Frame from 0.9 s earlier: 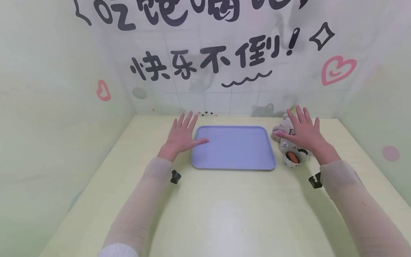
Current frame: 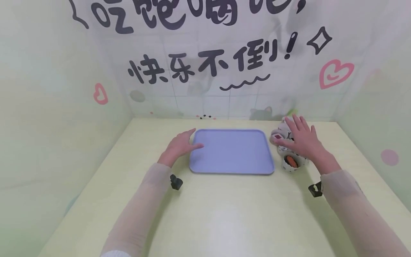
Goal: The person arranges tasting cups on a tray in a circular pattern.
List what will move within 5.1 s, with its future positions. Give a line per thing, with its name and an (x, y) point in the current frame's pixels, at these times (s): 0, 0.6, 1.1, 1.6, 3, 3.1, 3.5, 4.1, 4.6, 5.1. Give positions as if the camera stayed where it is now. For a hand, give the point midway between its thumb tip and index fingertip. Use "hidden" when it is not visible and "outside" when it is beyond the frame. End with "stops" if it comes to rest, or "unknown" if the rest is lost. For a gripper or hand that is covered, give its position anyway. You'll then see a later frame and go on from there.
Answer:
paper cup with orange salmon sushi: (291, 163) (291, 163) (291, 163) (291, 163) (291, 163) (292, 163) (292, 162) (291, 161) (288, 155) (281, 151)
left hand: (194, 137) (191, 141) (188, 144) stops
right hand: (274, 129) (278, 133) (279, 136) (282, 139) (290, 162) (290, 162) (287, 161) (286, 158) (283, 153) (276, 150)

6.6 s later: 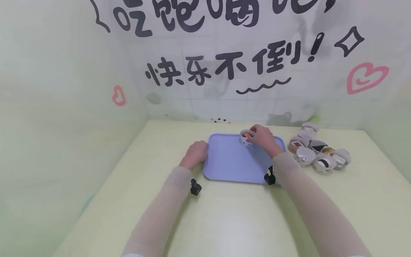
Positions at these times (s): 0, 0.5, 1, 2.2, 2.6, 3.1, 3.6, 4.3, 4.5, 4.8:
right hand: (243, 135) (247, 132) (254, 129) (285, 133) (299, 137) (318, 144) (335, 148) (342, 156) (340, 159) (337, 159)

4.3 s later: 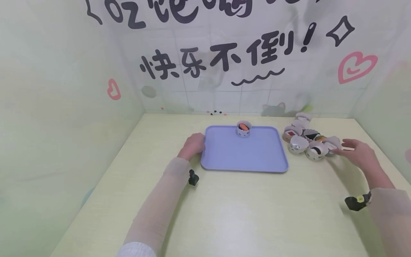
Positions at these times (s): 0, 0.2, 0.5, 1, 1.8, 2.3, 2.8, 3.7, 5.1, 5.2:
gray paper cup with white sushi: (332, 146) (332, 145) (332, 146) (333, 146) (341, 148) (345, 138) (314, 131) (264, 135) (257, 136) (257, 136)
right hand: (333, 144) (331, 147) (329, 147) (331, 146) (344, 147) (346, 138) (312, 129) (262, 134) (263, 131) (267, 130)

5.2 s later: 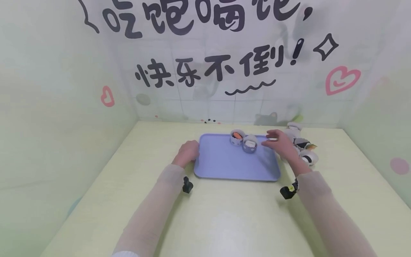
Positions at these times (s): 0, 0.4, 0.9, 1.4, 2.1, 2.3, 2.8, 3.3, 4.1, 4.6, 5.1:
white paper cup with black-striped sushi: (308, 158) (308, 158) (308, 158) (308, 158) (307, 158) (307, 159) (309, 161) (302, 157) (258, 155) stops
right hand: (259, 138) (286, 135) (310, 143) (305, 149) (304, 156) (304, 156) (307, 158) (298, 154) (254, 152) (258, 148) (289, 145)

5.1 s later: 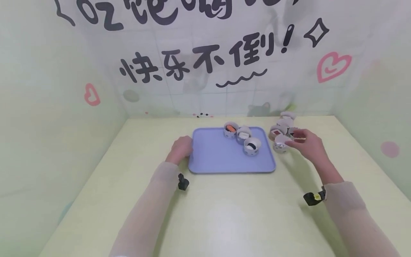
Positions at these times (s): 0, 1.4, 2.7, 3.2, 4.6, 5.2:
white paper cup with panda-face piece: (283, 143) (276, 149) (249, 160) stops
right hand: (283, 137) (272, 148) (245, 160) (251, 155) (292, 136) (297, 135)

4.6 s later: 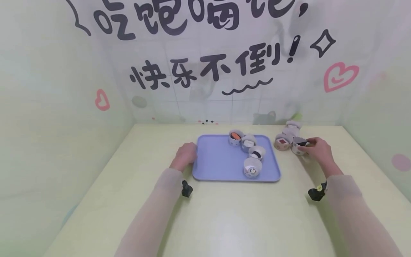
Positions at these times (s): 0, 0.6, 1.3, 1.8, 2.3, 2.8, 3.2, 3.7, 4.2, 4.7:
paper cup with seaweed hand roll: (299, 146) (304, 146) (299, 146) (290, 146) (275, 145) (253, 148) (240, 153) (235, 157) (233, 164) (234, 165)
right hand: (298, 144) (303, 143) (297, 144) (287, 143) (270, 143) (248, 145) (236, 150) (231, 155) (229, 162) (230, 164)

